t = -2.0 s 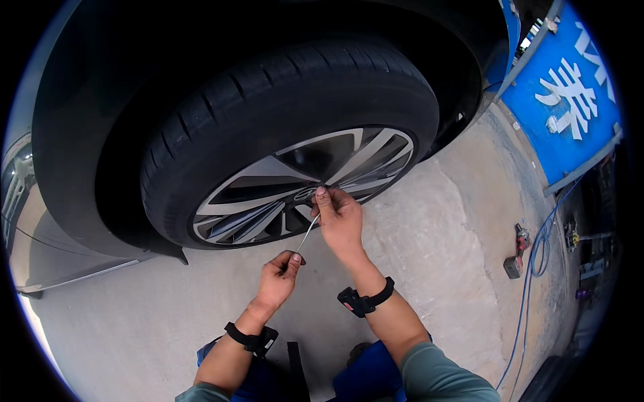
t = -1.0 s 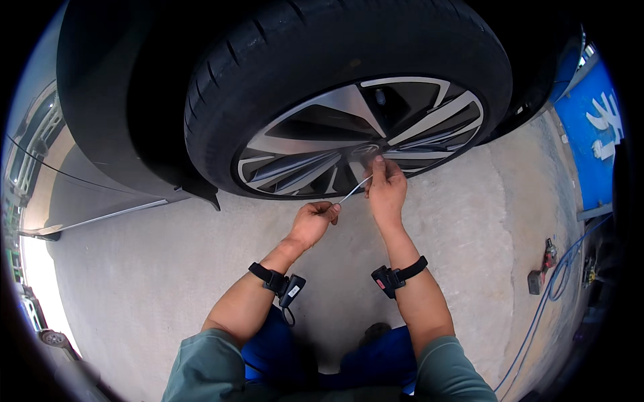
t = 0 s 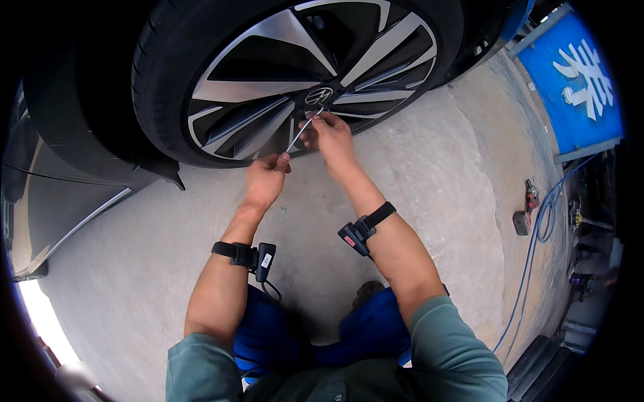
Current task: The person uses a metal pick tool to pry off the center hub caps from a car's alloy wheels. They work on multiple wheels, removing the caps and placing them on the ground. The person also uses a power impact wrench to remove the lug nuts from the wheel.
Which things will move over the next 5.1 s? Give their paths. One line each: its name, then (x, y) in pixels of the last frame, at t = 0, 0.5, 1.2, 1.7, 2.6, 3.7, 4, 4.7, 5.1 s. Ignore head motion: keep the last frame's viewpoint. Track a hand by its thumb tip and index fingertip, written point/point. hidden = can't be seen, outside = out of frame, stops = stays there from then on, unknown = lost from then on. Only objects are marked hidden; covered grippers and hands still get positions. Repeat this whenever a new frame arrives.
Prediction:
metal hook pick tool: (299, 134) (283, 127) (281, 127) (289, 102) (296, 111) (303, 110) (304, 111) (313, 110) (325, 83)
left hand: (286, 153)/(284, 171) (276, 149)/(280, 168) (278, 145)/(287, 159) (296, 150)/(305, 156) (301, 163)/(308, 180) (294, 137)/(290, 151) (299, 136)/(297, 151) (310, 129)/(308, 139) (321, 130)/(322, 135)
right hand: (316, 115)/(308, 117) (293, 108)/(287, 114) (287, 105)/(278, 122) (288, 106)/(283, 121) (294, 116)/(289, 131) (321, 91)/(314, 100) (312, 91)/(306, 95) (317, 90)/(307, 103) (319, 89)/(313, 107)

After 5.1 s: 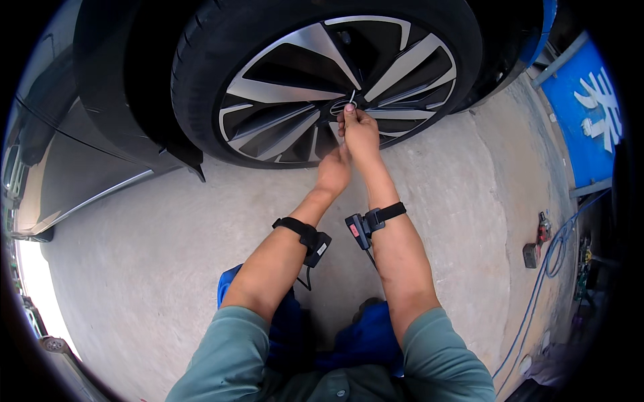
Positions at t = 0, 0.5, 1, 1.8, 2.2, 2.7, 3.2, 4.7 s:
metal hook pick tool: (352, 99) (350, 103) (338, 132) (333, 163) (304, 147) (304, 146) (317, 142) (312, 153)
bunch of black lug nut caps: hidden hidden hidden (358, 141) (319, 154) hidden hidden hidden
left hand: (344, 144)/(345, 150) (337, 150)/(339, 157) (327, 157)/(324, 170) (310, 174)/(286, 191) (291, 164)/(282, 181) (296, 162)/(288, 184) (309, 158)/(309, 172) (310, 170)/(314, 189)
right hand: (346, 104)/(338, 121) (345, 107)/(337, 125) (363, 88)/(351, 101) (361, 126)/(353, 137) (323, 135)/(314, 138) (315, 131)/(309, 134) (324, 125)/(316, 137) (314, 133)/(309, 152)

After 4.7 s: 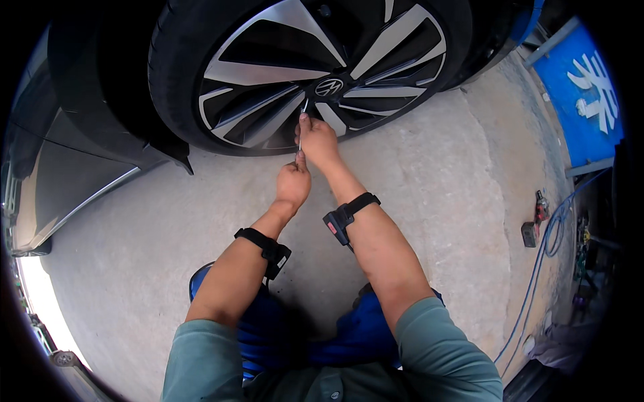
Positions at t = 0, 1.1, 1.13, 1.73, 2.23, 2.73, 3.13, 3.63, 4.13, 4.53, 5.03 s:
metal hook pick tool: (301, 135) (299, 132) (301, 131) (330, 127) (330, 109) (333, 111) (334, 111) (341, 117) (332, 119) (335, 116) (320, 115)
bunch of black lug nut caps: hidden hidden hidden (364, 131) (339, 125) hidden hidden hidden hidden hidden hidden
left hand: (300, 153)/(305, 172) (294, 154)/(290, 176) (295, 155)/(290, 177) (313, 150)/(300, 168) (319, 128)/(311, 148) (324, 127)/(318, 150) (324, 128)/(323, 151) (337, 131)/(335, 161) (329, 134)/(320, 156) (326, 133)/(318, 160) (315, 133)/(306, 156)
right hand: (302, 114)/(298, 134) (310, 99)/(313, 112) (310, 100)/(314, 112) (369, 112)/(361, 112) (344, 93)/(336, 96) (344, 91)/(336, 100) (343, 91)/(335, 103) (347, 92)/(341, 106) (341, 95)/(334, 110) (342, 95)/(334, 110) (334, 96)/(327, 111)

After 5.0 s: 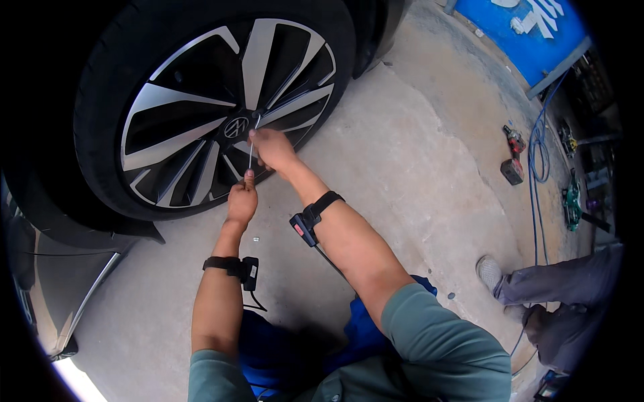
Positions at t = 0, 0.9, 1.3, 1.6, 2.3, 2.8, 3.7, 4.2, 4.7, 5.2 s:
metal hook pick tool: (252, 152) (276, 170) (247, 159) (249, 159) (256, 163) (260, 169) (332, 199) (299, 201) (286, 212) (300, 212)
bunch of black lug nut caps: hidden (284, 146) (270, 166) (261, 164) hidden hidden (395, 186) (475, 142) (478, 128) (481, 128)
left hand: (254, 169)/(256, 192) (254, 189)/(247, 210) (238, 181)/(236, 195) (243, 179)/(241, 195) (255, 180)/(261, 203) (262, 188)/(267, 215) (301, 206)/(281, 215) (277, 213)/(263, 225) (269, 223)/(254, 236) (282, 220)/(268, 231)
right hand: (256, 130)/(256, 146) (283, 134)/(275, 143) (260, 144)/(258, 146) (255, 141)/(257, 143) (255, 141)/(253, 159) (257, 144)/(259, 163) (382, 167)/(373, 179) (464, 140)/(469, 142) (468, 136)/(481, 130) (473, 134)/(488, 137)

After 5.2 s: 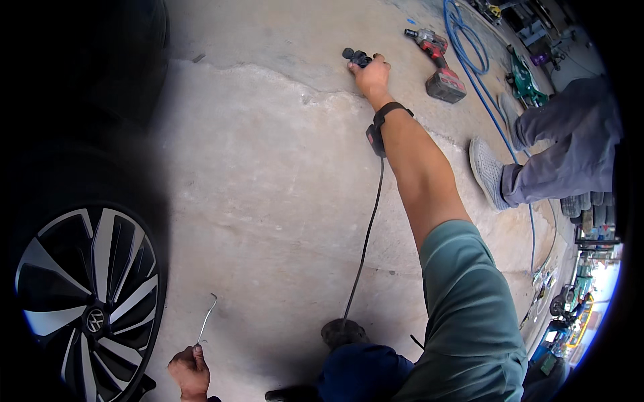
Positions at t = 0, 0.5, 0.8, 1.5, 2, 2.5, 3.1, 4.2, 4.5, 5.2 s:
metal hook pick tool: (205, 320) (217, 332) (258, 341) hidden hidden hidden hidden hidden hidden hidden
left hand: (195, 347)/(195, 360) (207, 361)/(207, 372) (250, 379)/(255, 388) unknown
right hand: (352, 67)/(376, 58) (357, 108)/(369, 99) (283, 177)/(280, 178) unknown

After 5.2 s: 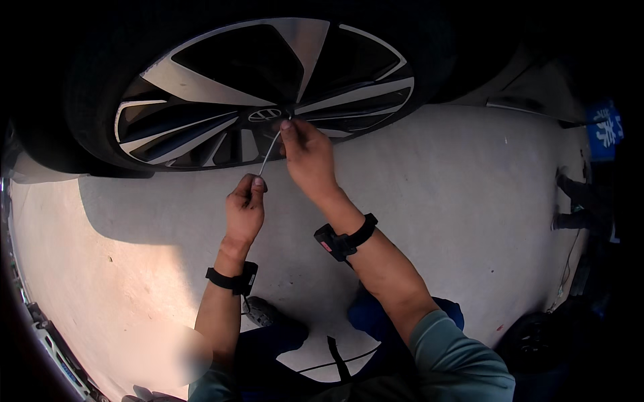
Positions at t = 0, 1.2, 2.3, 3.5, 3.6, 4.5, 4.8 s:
metal hook pick tool: (270, 151) (282, 150) (264, 163) (279, 144) (278, 142) (281, 141) (285, 139)
left hand: (259, 178)/(262, 189) (280, 159)/(286, 176) (266, 168)/(273, 175) (272, 164)/(274, 175) (272, 159)/(276, 172) (281, 155)/(285, 153) (285, 153)/(289, 152)
right hand: (284, 122)/(278, 131) (287, 97)/(278, 119) (280, 95)/(267, 113) (281, 119)/(278, 129) (282, 121)/(280, 132) (283, 123)/(283, 135) (285, 123)/(284, 136)

